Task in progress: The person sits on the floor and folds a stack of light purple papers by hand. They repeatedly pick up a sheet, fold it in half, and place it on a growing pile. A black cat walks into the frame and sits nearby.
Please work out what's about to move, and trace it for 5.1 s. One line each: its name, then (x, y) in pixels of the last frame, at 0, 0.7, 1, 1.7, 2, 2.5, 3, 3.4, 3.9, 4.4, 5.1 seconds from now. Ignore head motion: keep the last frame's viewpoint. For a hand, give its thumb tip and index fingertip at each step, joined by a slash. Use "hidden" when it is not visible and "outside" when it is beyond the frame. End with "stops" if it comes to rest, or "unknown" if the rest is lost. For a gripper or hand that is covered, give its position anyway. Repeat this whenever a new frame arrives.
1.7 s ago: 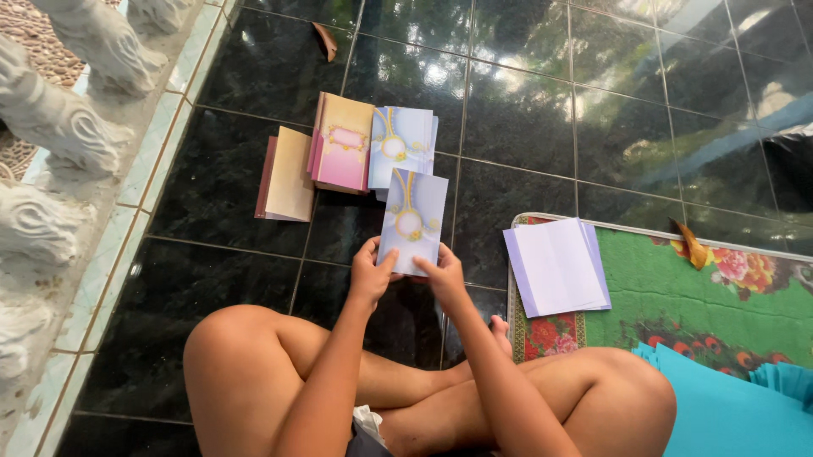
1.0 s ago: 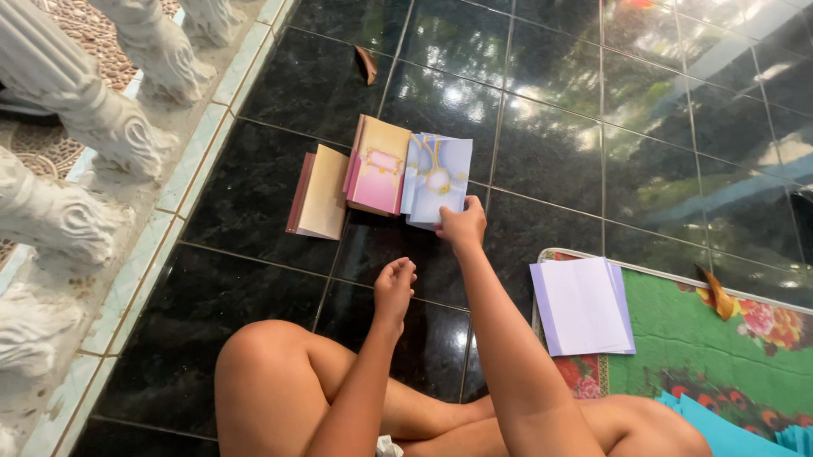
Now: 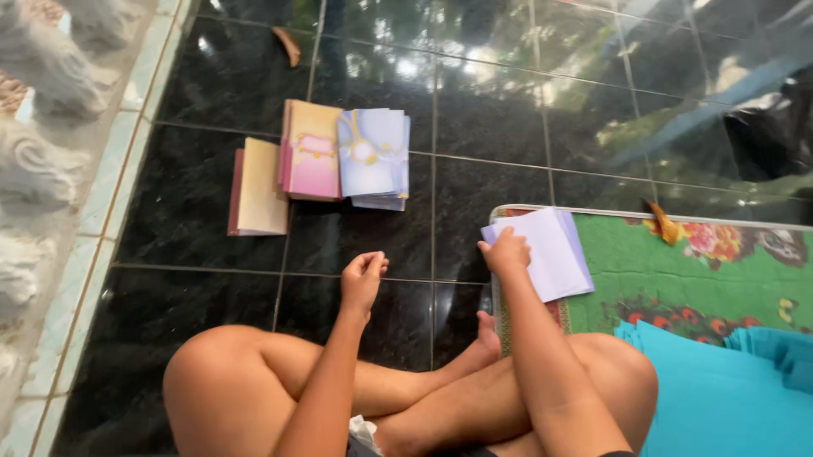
light purple paper card with gold ornament: (540, 256) (410, 278) (411, 280) (394, 295) (388, 287) (401, 287) (394, 233) (386, 191) (373, 157) stops
left hand: (382, 253)/(382, 254) (403, 267)/(392, 257) (396, 274)/(387, 254) (381, 284)/(382, 267) (399, 296)/(392, 271) (380, 315)/(372, 299) (380, 271)/(372, 254) (367, 251)/(362, 244) (371, 246)/(370, 241) (372, 245)/(372, 240) (380, 253)/(380, 248)
right hand: (481, 243)/(512, 230) (423, 241)/(419, 234) (437, 248)/(443, 232) (395, 299)/(403, 250) (397, 300)/(404, 249) (403, 289)/(418, 244) (406, 257)/(410, 243) (399, 215)/(408, 205) (382, 177)/(398, 149) (343, 201)/(356, 168) (475, 238)/(518, 214)

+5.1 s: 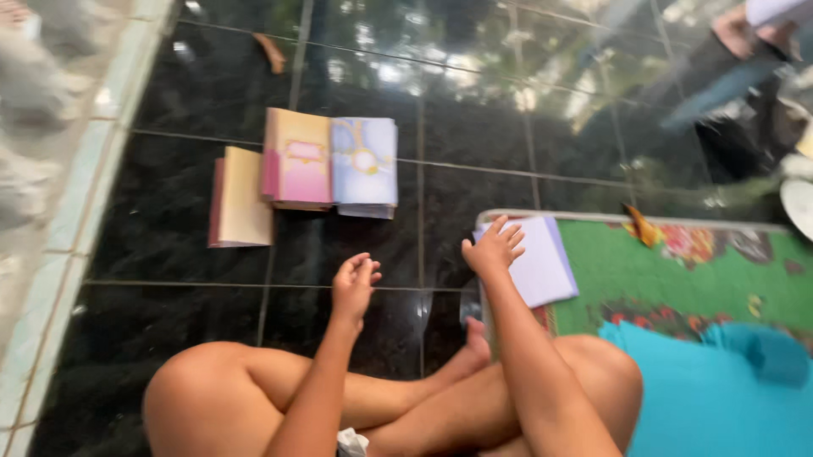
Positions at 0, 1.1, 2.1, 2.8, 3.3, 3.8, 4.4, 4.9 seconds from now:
light purple paper card with gold ornament: (533, 261) (529, 262) (387, 291) (381, 294) (390, 293) (384, 236) (364, 162) (366, 161)
left hand: (368, 261)/(369, 255) (393, 288)/(390, 279) (369, 289)/(365, 277) (384, 310)/(377, 282) (372, 323)/(356, 298) (376, 267)/(364, 256) (379, 264)/(368, 255) (388, 275)/(378, 265)
right hand: (463, 243)/(505, 218) (489, 259)/(488, 261) (398, 276)/(392, 248) (386, 295)/(387, 254) (389, 293)/(403, 248) (391, 260)/(395, 243) (380, 181)/(398, 167) (461, 240)/(513, 215)

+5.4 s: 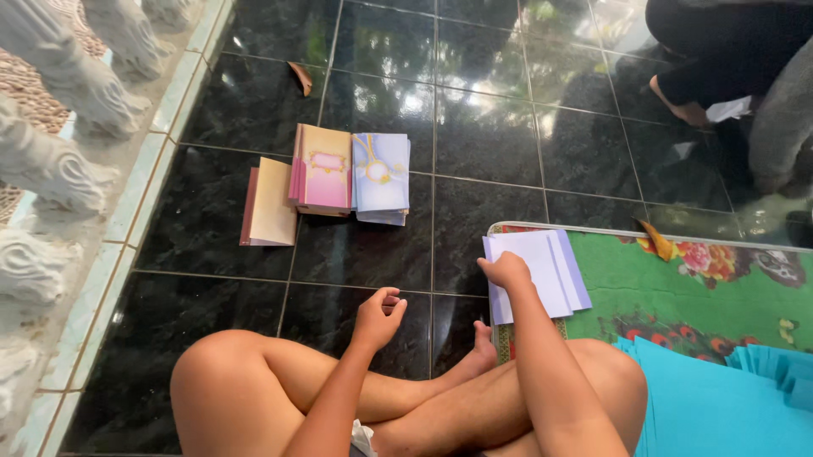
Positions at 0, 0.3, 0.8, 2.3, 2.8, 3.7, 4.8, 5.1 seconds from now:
light purple paper card with gold ornament: (528, 275) (445, 274) (407, 295) (408, 303) (386, 230) (374, 165) stops
light purple paper card with gold ornament: hidden (541, 273) (541, 273) (541, 273) (541, 273) (541, 273) (431, 252) (414, 272)
left hand: (404, 303)/(398, 293) (408, 296)/(397, 289) (392, 303)/(378, 285) (383, 330)/(382, 313) (382, 267)/(367, 258) (381, 266)/(365, 258) (392, 275)/(376, 272) (388, 285)/(382, 276)
right hand: (478, 260)/(503, 261) (450, 248)/(447, 246) (425, 268)/(428, 233) (417, 282)/(417, 252) (393, 266)/(400, 257) (422, 202)/(449, 207) (452, 235)/(446, 231) (428, 258)/(427, 254)

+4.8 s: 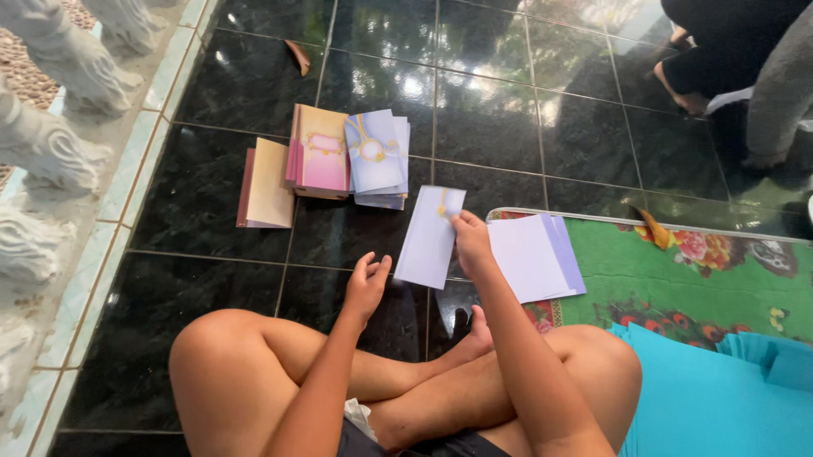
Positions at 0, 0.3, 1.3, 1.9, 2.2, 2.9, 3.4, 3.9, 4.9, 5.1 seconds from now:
light purple paper card with gold ornament: (429, 236) (411, 257) (407, 270) (402, 268) (402, 267) (412, 278) (421, 245) (395, 190) (378, 154) (376, 152)
left hand: (389, 259)/(373, 256) (386, 270)/(379, 260) (379, 264)/(354, 249) (387, 297)/(375, 267) (405, 298)/(402, 260) (379, 285)/(377, 263) (381, 270)/(384, 261) (359, 239)/(362, 237) (375, 246)/(380, 245) (373, 246)/(378, 246)
right hand: (450, 220)/(444, 216) (425, 243)/(425, 239) (392, 314)/(387, 287) (419, 259)/(429, 233) (421, 264)/(432, 235) (427, 267)/(431, 234) (442, 222)/(478, 211) (399, 223)/(406, 210) (362, 189)/(387, 169) (370, 171)/(391, 157)

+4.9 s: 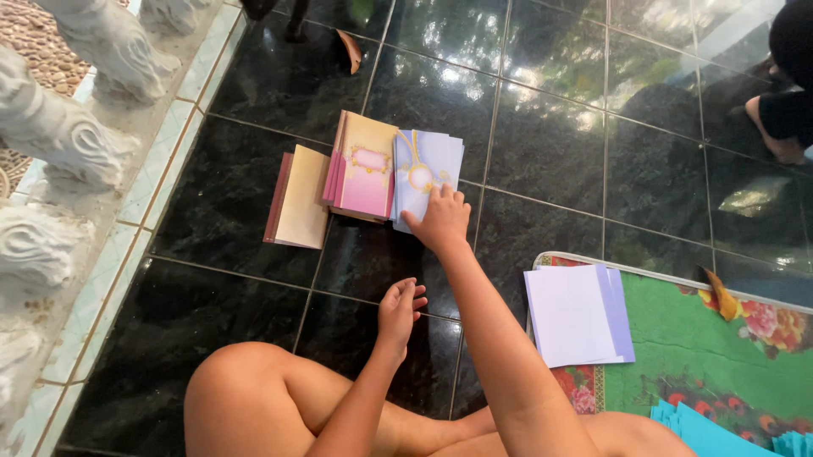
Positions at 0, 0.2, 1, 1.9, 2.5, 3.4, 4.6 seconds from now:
light purple paper card with gold ornament: (574, 315) (574, 315) (575, 315) (447, 319) (451, 322) (447, 318) (436, 187)
left hand: (412, 284)/(416, 281) (410, 284)/(415, 281) (406, 305)/(411, 302) (419, 305)/(426, 304) (428, 325)/(416, 287) (441, 336)/(436, 304) (389, 275)/(392, 269)
right hand: (404, 215)/(434, 195) (416, 197)/(441, 182) (517, 293)/(543, 292) (456, 301)/(481, 281) (430, 378)/(430, 319) (468, 314)/(489, 289) (440, 220)/(455, 207)

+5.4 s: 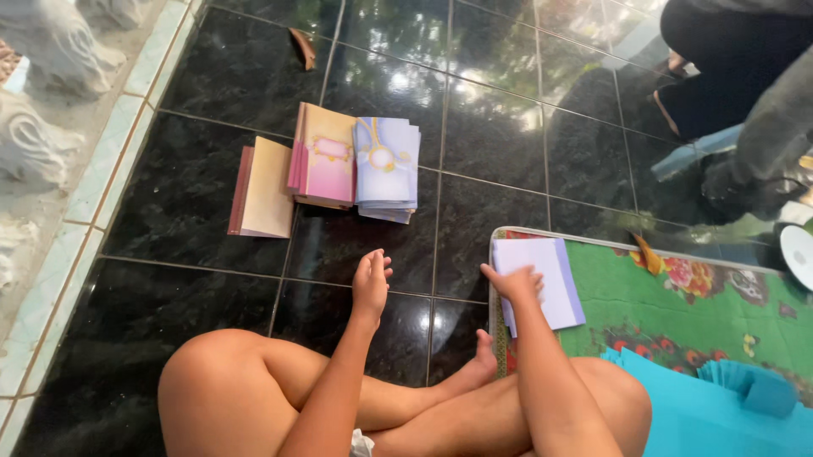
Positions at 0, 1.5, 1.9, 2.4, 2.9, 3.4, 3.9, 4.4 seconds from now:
light purple paper card with gold ornament: (539, 283) (415, 270) (405, 299) (401, 304) (402, 260) (485, 69) (389, 159) (385, 160)
left hand: (377, 253)/(383, 251) (370, 259)/(357, 250) (384, 309)/(382, 290) (375, 333)/(384, 291) (378, 279)/(374, 264) (352, 248)/(358, 243) (353, 250)/(359, 245) (382, 264)/(381, 260)
right hand: (479, 262)/(534, 269) (420, 283)/(410, 277) (391, 329)/(391, 322) (435, 289)/(421, 258) (440, 243)/(441, 248) (464, 129)/(472, 126) (395, 178)/(427, 183) (476, 266)/(525, 271)

